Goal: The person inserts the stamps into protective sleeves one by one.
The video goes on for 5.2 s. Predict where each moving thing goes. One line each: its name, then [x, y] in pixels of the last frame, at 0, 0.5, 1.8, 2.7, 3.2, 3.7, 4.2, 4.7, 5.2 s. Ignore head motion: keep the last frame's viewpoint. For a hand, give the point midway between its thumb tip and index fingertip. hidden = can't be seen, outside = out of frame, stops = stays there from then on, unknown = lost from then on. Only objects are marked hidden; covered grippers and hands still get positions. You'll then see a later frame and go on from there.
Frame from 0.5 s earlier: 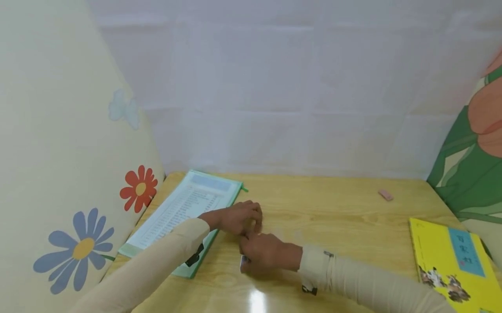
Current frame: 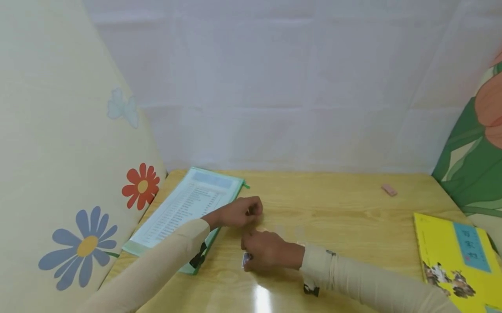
purple postage stamp: [246, 259] [245, 260] [264, 210] [268, 205] [275, 189] [269, 186] stops
clear plastic stamp sleeve: hidden hidden [254, 211] [258, 204] [259, 199] stops
left hand: [244, 214] [244, 210] [241, 212] [247, 200] stops
right hand: [230, 257] [228, 260] [240, 212] [244, 208] [255, 186] [253, 188] stops

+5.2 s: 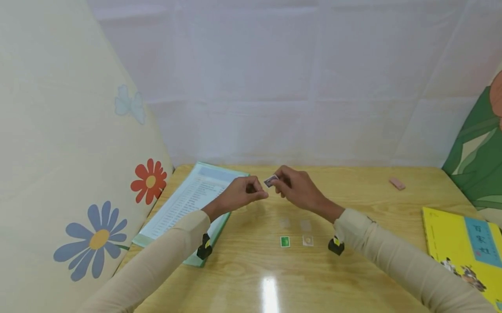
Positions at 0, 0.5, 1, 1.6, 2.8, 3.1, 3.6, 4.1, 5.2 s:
clear plastic stamp sleeve: [265, 193] [265, 192] [266, 192] [267, 191] [263, 182] [262, 181] [264, 181] stops
left hand: [248, 194] [249, 194] [252, 196] [253, 195] [249, 183] [252, 181] [253, 184] [254, 187] [253, 188]

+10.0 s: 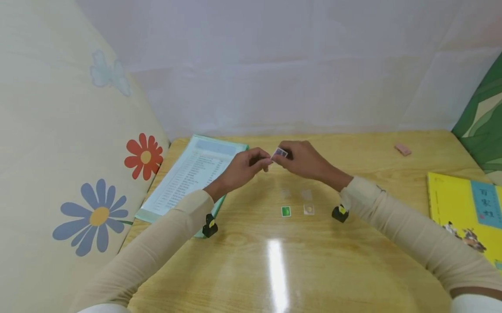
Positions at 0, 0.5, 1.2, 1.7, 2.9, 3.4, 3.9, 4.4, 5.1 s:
right hand: [259, 159] [258, 157] [258, 160] [259, 158] [257, 156] [258, 157] [257, 155] [256, 153] [256, 150]

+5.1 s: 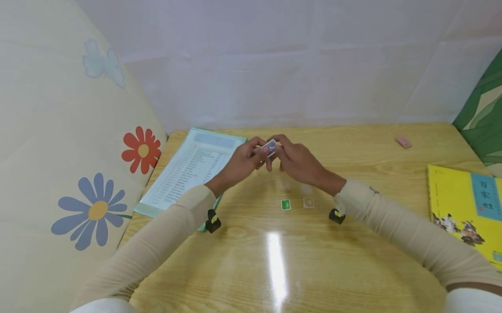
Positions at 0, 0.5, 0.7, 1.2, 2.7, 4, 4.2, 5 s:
purple postage stamp: [269, 148] [266, 144] [265, 144] [263, 147] [267, 158] [258, 184] [259, 184] [260, 188]
clear plastic stamp sleeve: [267, 149] [264, 146] [264, 145] [263, 147] [267, 158] [258, 184] [259, 184] [260, 188]
left hand: [253, 149] [249, 146] [248, 146] [250, 144] [247, 153] [238, 182] [240, 179] [257, 174]
right hand: [256, 144] [258, 143] [258, 142] [256, 144] [251, 150] [266, 196] [267, 196] [269, 205]

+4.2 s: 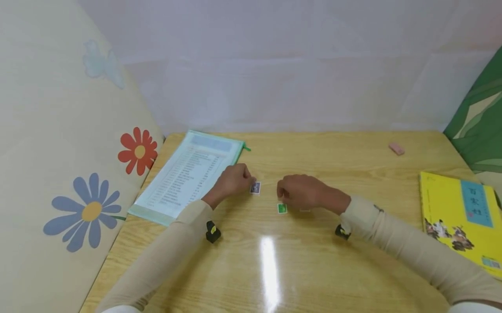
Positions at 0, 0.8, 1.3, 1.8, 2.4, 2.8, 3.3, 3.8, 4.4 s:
green postage stamp: [282, 208] [281, 208] [280, 209] [281, 208] [282, 208] [282, 204] [283, 201] [281, 183] [284, 162]
left hand: [236, 181] [254, 177] [260, 180] [267, 186] [266, 186] [266, 186] [263, 187] [261, 178] [261, 179]
right hand: [264, 198] [265, 208] [265, 208] [262, 203] [262, 206] [263, 205] [263, 201] [265, 181] [269, 163]

